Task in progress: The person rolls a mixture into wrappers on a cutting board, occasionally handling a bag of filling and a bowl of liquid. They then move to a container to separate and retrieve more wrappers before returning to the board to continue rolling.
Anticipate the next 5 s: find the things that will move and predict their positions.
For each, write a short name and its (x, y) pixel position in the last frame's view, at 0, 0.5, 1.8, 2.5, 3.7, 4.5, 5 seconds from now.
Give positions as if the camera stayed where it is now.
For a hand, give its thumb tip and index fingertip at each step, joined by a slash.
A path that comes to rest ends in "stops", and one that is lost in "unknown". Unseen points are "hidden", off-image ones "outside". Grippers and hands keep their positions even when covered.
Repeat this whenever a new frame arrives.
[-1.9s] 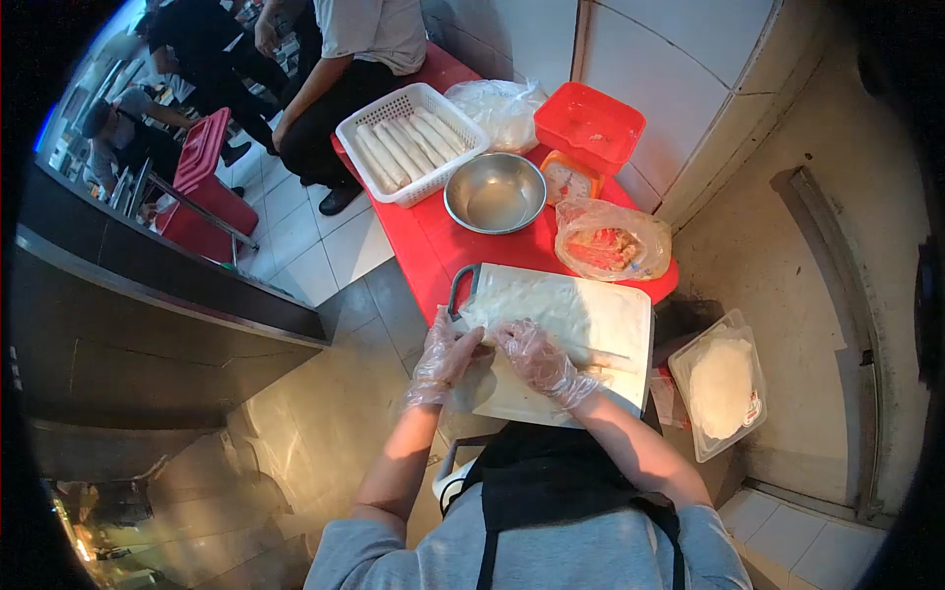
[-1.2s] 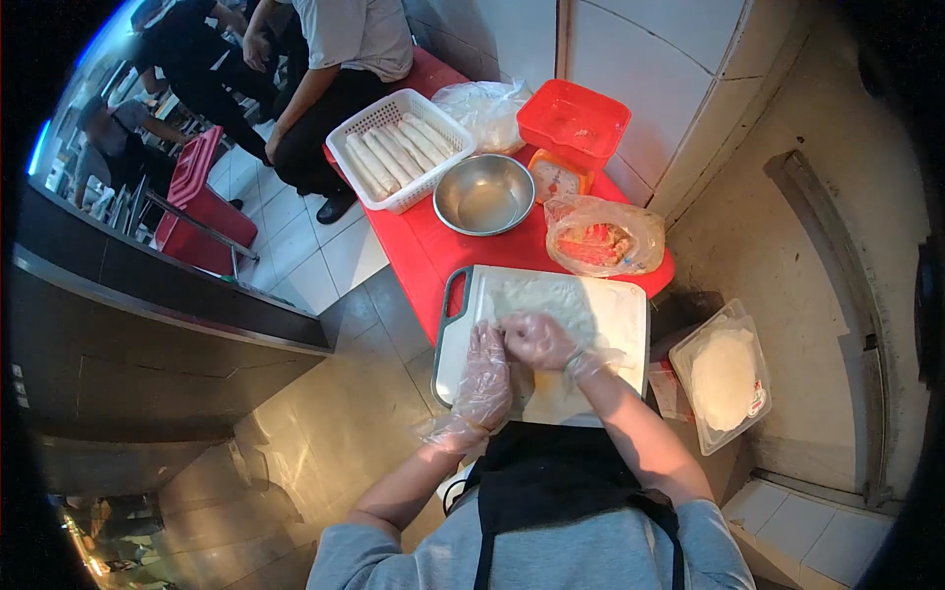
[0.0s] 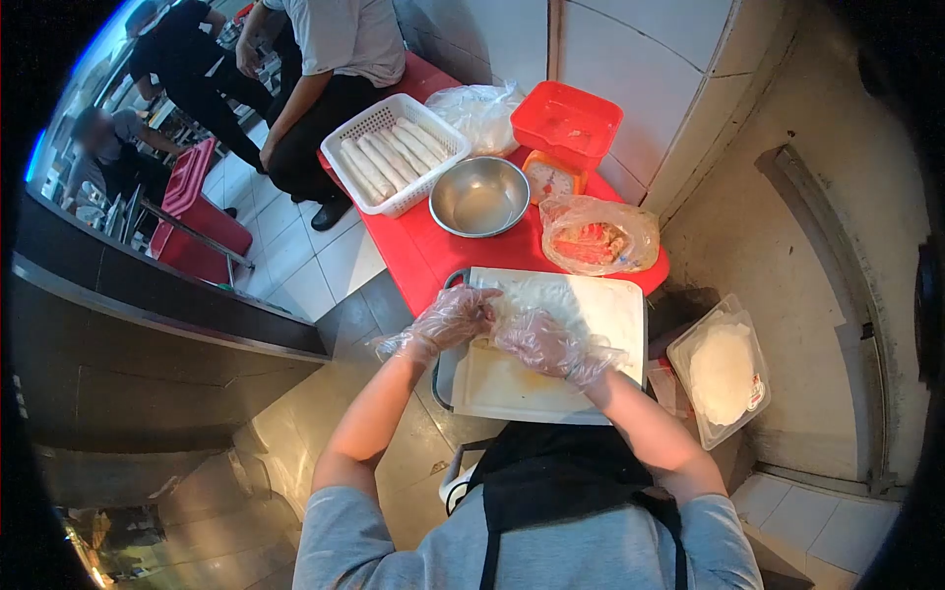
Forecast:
left hand: (490, 326)/(499, 293) (490, 319)/(496, 301) (478, 347)/(484, 328) (479, 326)/(489, 311) (598, 353)/(608, 340) (578, 352)/(591, 331) (580, 353)/(585, 319)
right hand: (508, 349)/(499, 338) (507, 352)/(503, 343) (529, 359)/(523, 340) (521, 342)/(508, 324) (620, 349)/(620, 338) (619, 334)/(627, 340) (597, 338)/(599, 334)

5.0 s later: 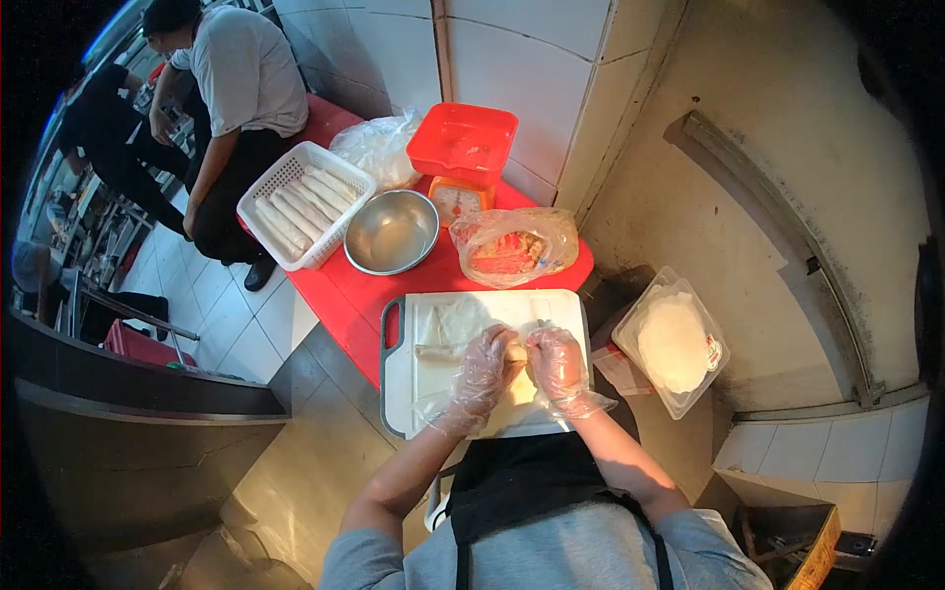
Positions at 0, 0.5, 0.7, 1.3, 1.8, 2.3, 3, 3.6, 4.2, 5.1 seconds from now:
white spring roll: (481, 353) (480, 352) (480, 351) (482, 352) (480, 353) (486, 347) (482, 341) (477, 344) (479, 340) (477, 331)
left hand: (519, 362)/(516, 330) (519, 364)/(527, 330) (525, 359)/(531, 346) (517, 354)/(517, 345) (518, 365)/(519, 348) (482, 374)/(481, 343) (496, 351)/(508, 326) (435, 353)/(444, 333) (440, 347)/(445, 316) (478, 346)/(481, 323)
right hand: (531, 345)/(533, 341) (566, 336)/(552, 332) (545, 360)/(540, 348) (539, 366)/(532, 346) (539, 338)/(534, 321) (534, 342)/(538, 337) (520, 339)/(522, 340) (527, 350)/(520, 338) (519, 343)/(509, 318) (497, 342)/(491, 327)

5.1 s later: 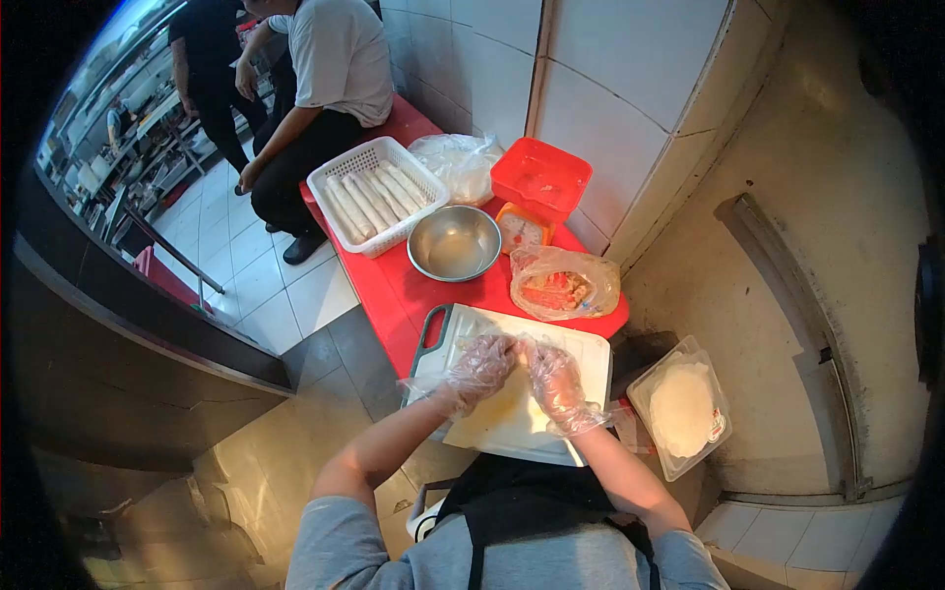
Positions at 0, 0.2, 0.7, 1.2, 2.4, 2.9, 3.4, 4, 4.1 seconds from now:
white spring roll: (514, 353) (510, 353) (511, 354) (517, 347) (519, 337) (519, 334) (510, 326) (519, 337) (514, 338)
left hand: (511, 367)/(518, 346) (481, 358)/(490, 342) (499, 363)/(505, 345) (514, 365)/(519, 341) (516, 357)/(522, 327) (522, 352)/(536, 320) (481, 338)/(485, 299) (481, 317)/(479, 291) (476, 310)/(475, 284)
right hand: (530, 367)/(527, 352) (535, 367)/(533, 351) (536, 369)/(529, 354) (533, 352)/(529, 340) (527, 342)/(531, 335) (536, 333)/(534, 325) (537, 337)/(535, 329) (556, 356)/(559, 314) (546, 363)/(549, 321)

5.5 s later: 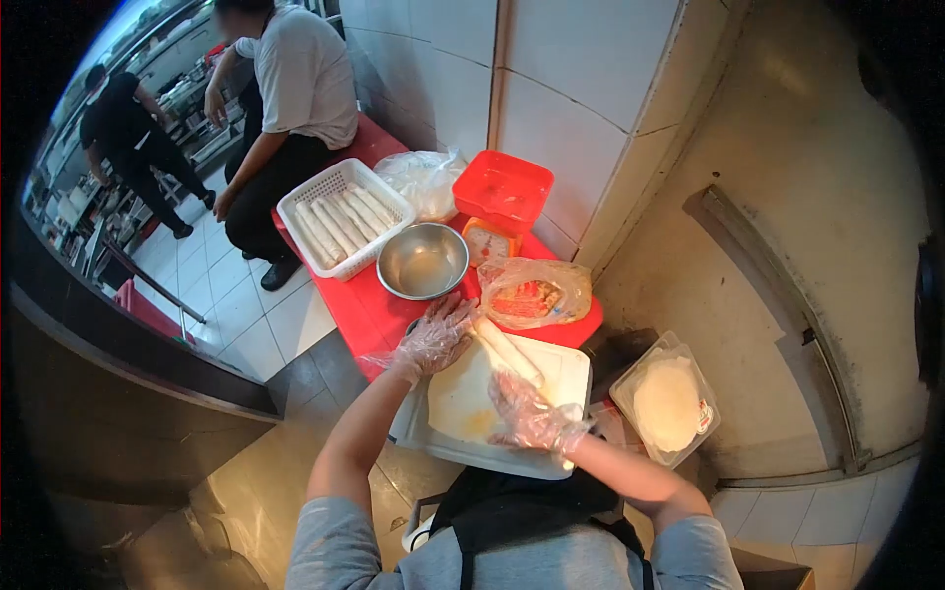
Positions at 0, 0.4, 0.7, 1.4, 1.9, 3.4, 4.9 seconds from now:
white spring roll: (506, 351) (513, 347) (487, 363) (506, 349) (502, 365) stops
left hand: (469, 341)/(477, 311) (476, 342)/(487, 316) (465, 374)/(469, 353) (476, 370)/(475, 346) (530, 369)/(538, 351) (503, 368)/(511, 352) (493, 371)/(494, 347)
right hand: (493, 436)/(491, 385) (541, 376)/(549, 333) (519, 373)/(508, 341) (545, 366)/(550, 324) (552, 373)/(544, 344) (524, 365)/(517, 333) (569, 396)/(586, 379)

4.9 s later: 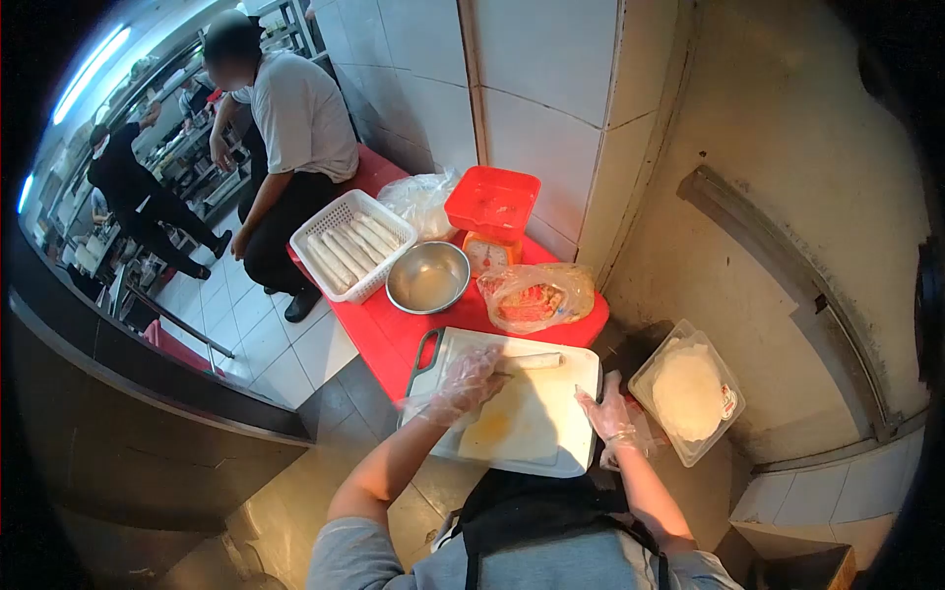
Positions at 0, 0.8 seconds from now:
white spring roll: (508, 364) (517, 390)
left hand: (502, 373)/(501, 351) (538, 375)/(543, 381)
right hand: (581, 392)/(597, 375) (541, 314)/(533, 307)

